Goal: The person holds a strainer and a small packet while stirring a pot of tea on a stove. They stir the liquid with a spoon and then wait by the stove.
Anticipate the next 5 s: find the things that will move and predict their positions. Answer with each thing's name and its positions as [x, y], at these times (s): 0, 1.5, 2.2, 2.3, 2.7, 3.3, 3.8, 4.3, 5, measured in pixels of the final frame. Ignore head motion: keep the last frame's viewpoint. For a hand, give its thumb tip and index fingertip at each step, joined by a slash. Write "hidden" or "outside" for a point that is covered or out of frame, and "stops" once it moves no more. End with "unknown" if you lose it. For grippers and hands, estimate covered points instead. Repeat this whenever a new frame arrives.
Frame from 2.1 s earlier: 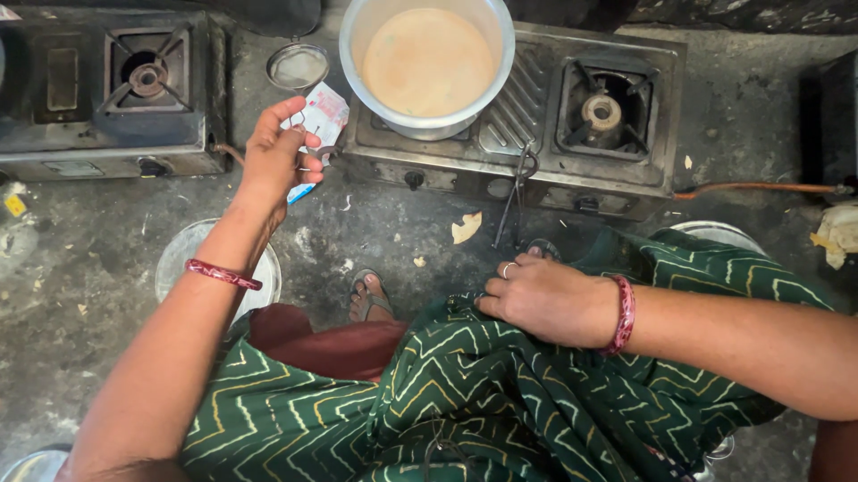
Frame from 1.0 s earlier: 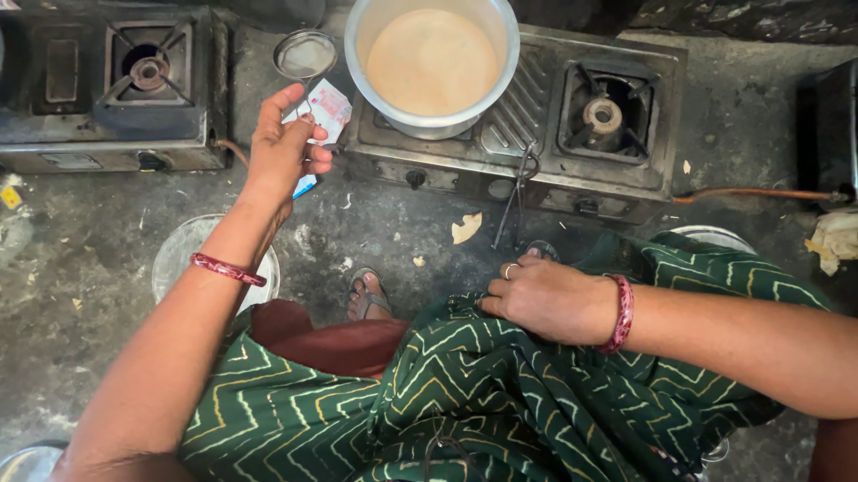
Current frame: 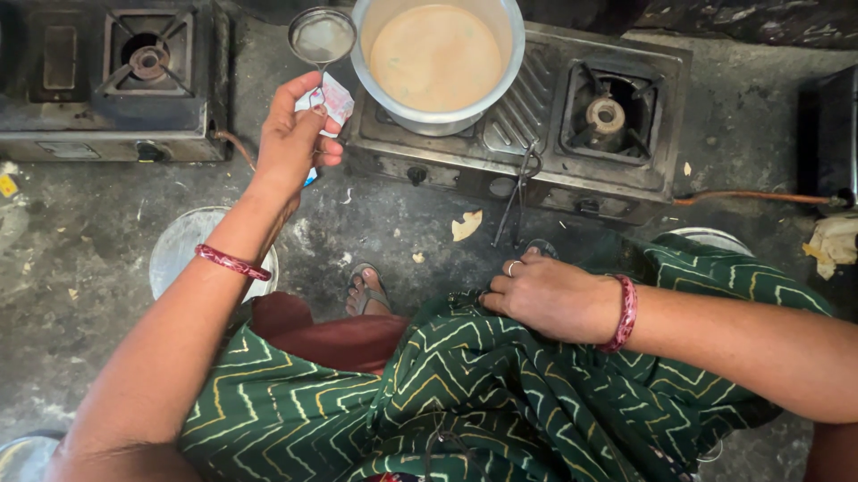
metal tea strainer: [322, 39] [338, 42] [337, 41] [336, 40] [336, 40] [338, 38] [342, 37] stops
left hand: [322, 114]/[318, 80] [337, 112]/[331, 84] [331, 112]/[332, 85] [330, 112]/[331, 84] [330, 113]/[332, 84] [331, 112]/[334, 83] [333, 112]/[337, 85] [336, 112]/[341, 86] [337, 112]/[348, 93]

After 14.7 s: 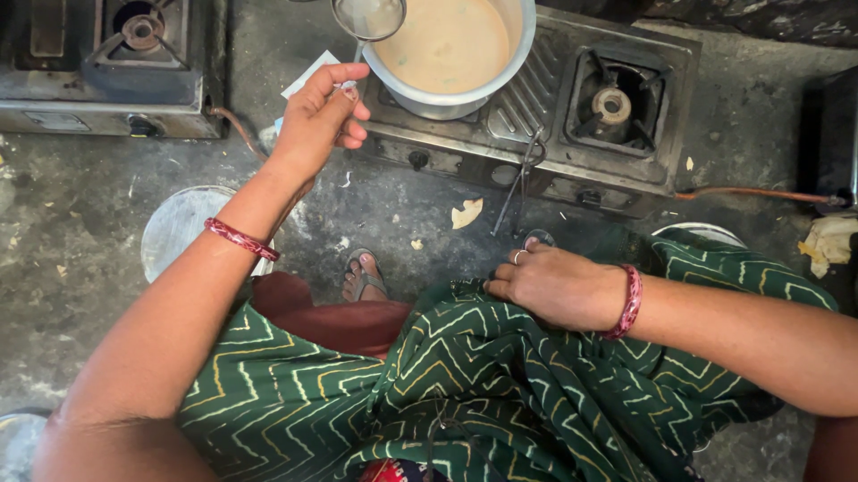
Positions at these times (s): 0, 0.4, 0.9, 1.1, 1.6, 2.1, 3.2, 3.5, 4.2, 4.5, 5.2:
left hand: [351, 91]/[365, 74] [351, 93]/[359, 66] [350, 95]/[349, 57] [350, 95]/[350, 58] [351, 95]/[352, 62] [347, 93]/[351, 64] [341, 81]/[349, 60] [339, 80]/[350, 57] stops

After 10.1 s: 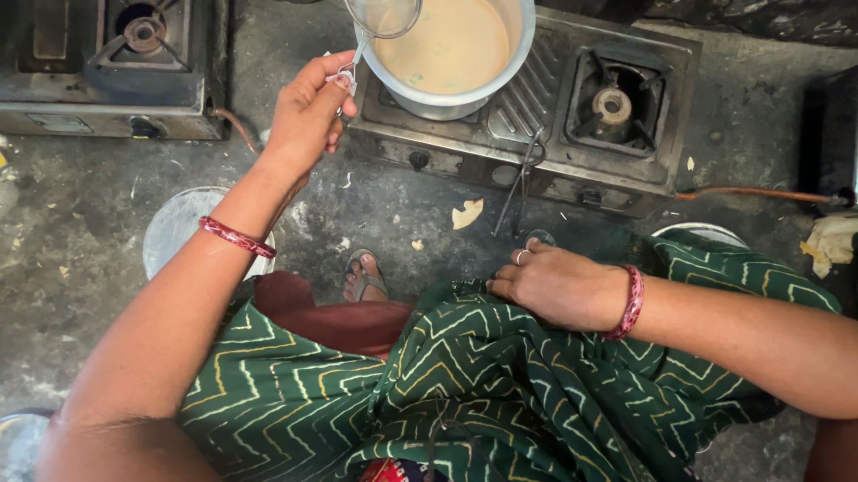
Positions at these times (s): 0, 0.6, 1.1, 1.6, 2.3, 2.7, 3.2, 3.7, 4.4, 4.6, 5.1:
right hand: [529, 300]/[496, 284] [528, 299]/[493, 284] [527, 297]/[494, 284] [530, 299]/[497, 286] [519, 298]/[501, 297] [506, 304]/[517, 300] [489, 271]/[508, 270] [502, 271]/[470, 224] [491, 272]/[500, 268] [499, 273]/[474, 244] [505, 281]/[479, 253]

